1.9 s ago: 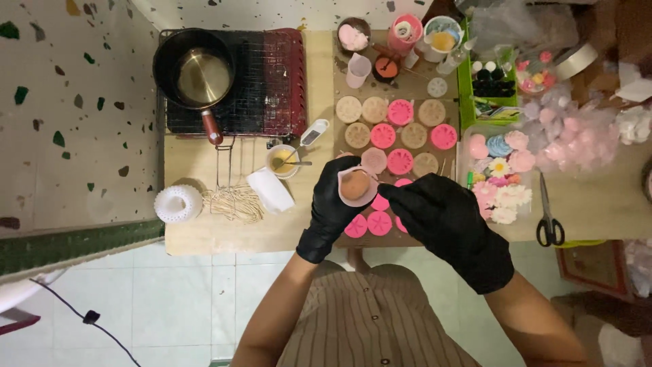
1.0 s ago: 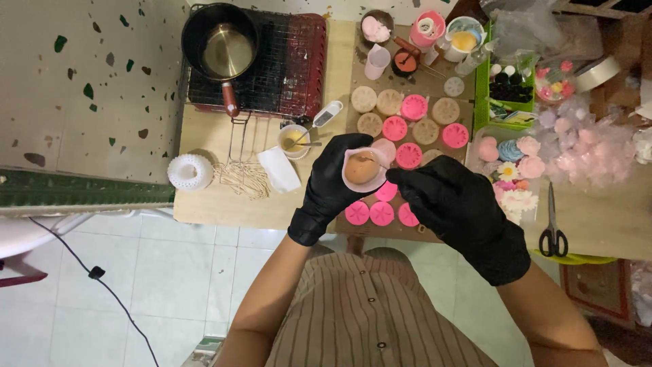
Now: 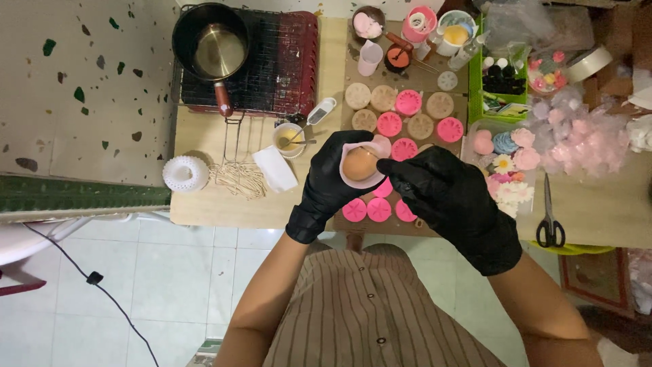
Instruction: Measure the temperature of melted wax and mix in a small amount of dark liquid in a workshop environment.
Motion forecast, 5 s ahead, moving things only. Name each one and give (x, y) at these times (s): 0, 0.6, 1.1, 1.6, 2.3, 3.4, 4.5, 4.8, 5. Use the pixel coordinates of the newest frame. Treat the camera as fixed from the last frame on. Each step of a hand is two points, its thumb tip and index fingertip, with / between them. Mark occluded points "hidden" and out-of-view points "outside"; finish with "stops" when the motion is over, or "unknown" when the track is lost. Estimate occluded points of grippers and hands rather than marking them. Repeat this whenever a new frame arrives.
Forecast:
small translucent pink pouring cup of orange wax: (362, 165) (371, 162) (376, 159) stops
thin metal stirring spoon: (371, 154) (383, 153) (383, 150) (378, 158) (378, 158) hidden hidden hidden hidden
left hand: (384, 177)/(367, 140) (393, 176)/(383, 142) (397, 175)/(387, 140) (395, 178)/(389, 143) (396, 178)/(392, 143) (397, 178)/(390, 142) (404, 180)/(395, 141) stops
right hand: (400, 191)/(383, 165) (408, 188)/(394, 167) (410, 183)/(395, 158) (403, 180)/(392, 159) (402, 174)/(391, 156) (389, 176)/(378, 155) (397, 166)/(384, 145) (394, 174)/(387, 158) (392, 173)/(389, 159)

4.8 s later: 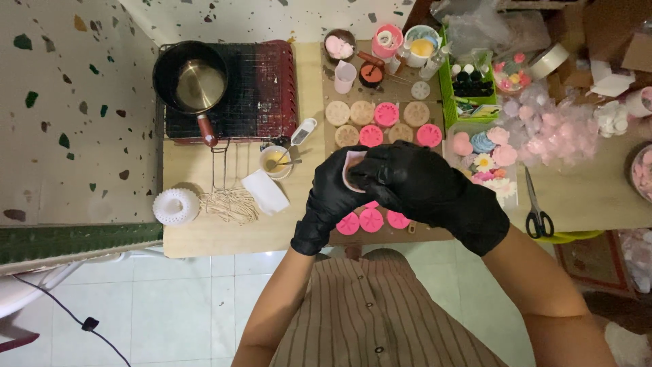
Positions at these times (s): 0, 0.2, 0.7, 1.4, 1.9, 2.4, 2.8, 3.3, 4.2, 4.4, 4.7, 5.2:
thin metal stirring spoon: hidden hidden hidden (368, 162) (371, 167) (371, 170) (371, 170) (372, 168) (362, 174) (361, 175) stops
right hand: (370, 184)/(362, 170) (368, 183)/(362, 171) (364, 192)/(357, 180) (411, 204)/(386, 178) (419, 210)/(390, 185) (414, 210)/(389, 188) (407, 206)/(382, 179) (410, 204)/(388, 180) (402, 200)/(376, 185) (400, 199)/(377, 186) (403, 204)/(372, 191) (387, 199)/(366, 181)

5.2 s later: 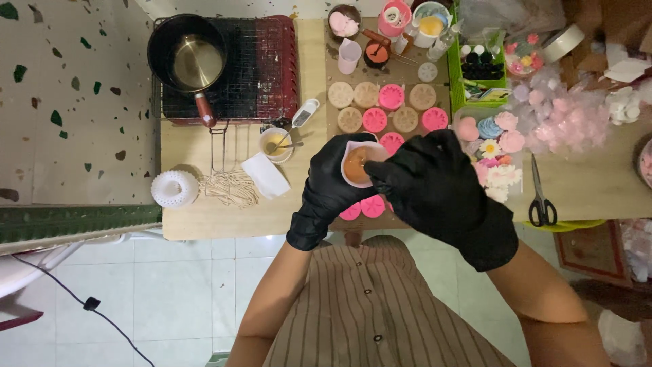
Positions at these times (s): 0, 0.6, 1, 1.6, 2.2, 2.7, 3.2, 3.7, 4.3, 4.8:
small translucent pink pouring cup of orange wax: (363, 164) (357, 163) (354, 163) (347, 163) (343, 160) (341, 161) (338, 166) (337, 170) (340, 174) (343, 173)
thin metal stirring spoon: (363, 163) hidden hidden hidden hidden (334, 173) (345, 151) (346, 157) (352, 161) (347, 172)
left hand: (385, 177)/(371, 143) (379, 175)/(368, 145) (376, 172)/(363, 144) (372, 169)/(356, 146) (370, 171)/(352, 144) (366, 169)/(345, 142) (362, 171)/(337, 143) (362, 176)/(337, 145) (365, 183)/(341, 147) (367, 183)/(344, 146)
right hand: (391, 186)/(371, 167) (373, 183)/(363, 171) (368, 188)/(358, 174) (358, 186)/(352, 172) (362, 170)/(361, 162) (358, 184)/(348, 167) (397, 184)/(368, 166) (397, 194)/(368, 170) (400, 206)/(373, 175) (386, 202)/(363, 175)

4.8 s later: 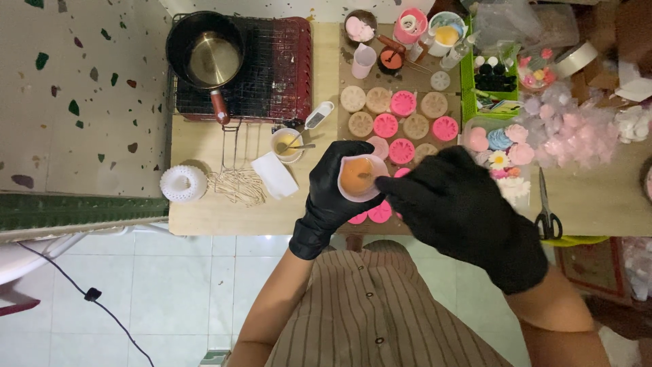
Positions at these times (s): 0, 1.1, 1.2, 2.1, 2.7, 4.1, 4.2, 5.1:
small translucent pink pouring cup of orange wax: (362, 177) (337, 162) (330, 163) (335, 176) (334, 182) (346, 180) (349, 180) (352, 184)
thin metal stirring spoon: (370, 176) (347, 154) (333, 160) (340, 159) (340, 164) (353, 161) (356, 162) hidden
left hand: (385, 188)/(365, 151) (356, 168)/(340, 150) (351, 168)/(332, 150) (355, 181)/(333, 161) (355, 184)/(335, 165) (368, 182)/(348, 161) (371, 182)/(351, 161) (377, 192)/(355, 165)
right hand: (408, 208)/(387, 181) (367, 169)/(351, 139) (390, 164)/(377, 142) (389, 190)/(381, 180) (390, 177)/(390, 166) (415, 177)/(418, 170) (415, 176)/(415, 170) (363, 189)/(358, 179)

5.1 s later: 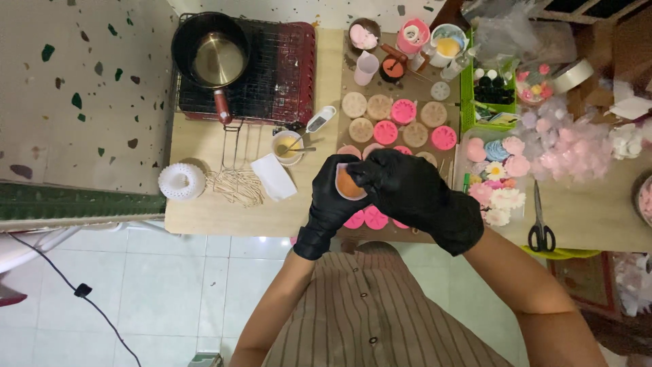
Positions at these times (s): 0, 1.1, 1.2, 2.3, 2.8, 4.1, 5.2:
small translucent pink pouring cup of orange wax: (350, 181) (341, 173) (341, 173) (320, 182) stops
left hand: (375, 191)/(355, 163) (365, 180)/(351, 157) (366, 181)/(352, 158) (339, 187)/(322, 175) (340, 186)/(319, 175) (339, 195)/(313, 174) (337, 196)/(313, 175)
right hand: (361, 186)/(356, 177) (353, 184)/(350, 179) (355, 183)/(350, 178) (321, 119)/(329, 125) (328, 119)/(325, 110) (338, 133)/(331, 110) (337, 136)/(330, 111)

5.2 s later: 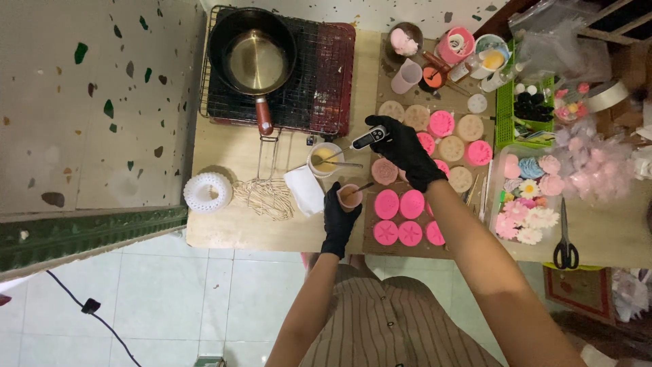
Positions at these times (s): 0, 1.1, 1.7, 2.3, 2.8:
folded white paper tissue: (305, 191) (305, 191) (308, 186) (313, 198) (303, 211)
left hand: (361, 206)/(337, 183) (355, 208)/(332, 185) (319, 198)/(304, 209) (315, 207)/(310, 209) (302, 223)/(292, 214)
right hand: (374, 147)/(369, 120) (374, 145)/(368, 120) (372, 147)/(367, 120) (376, 142)/(367, 128) (380, 149)/(374, 133)

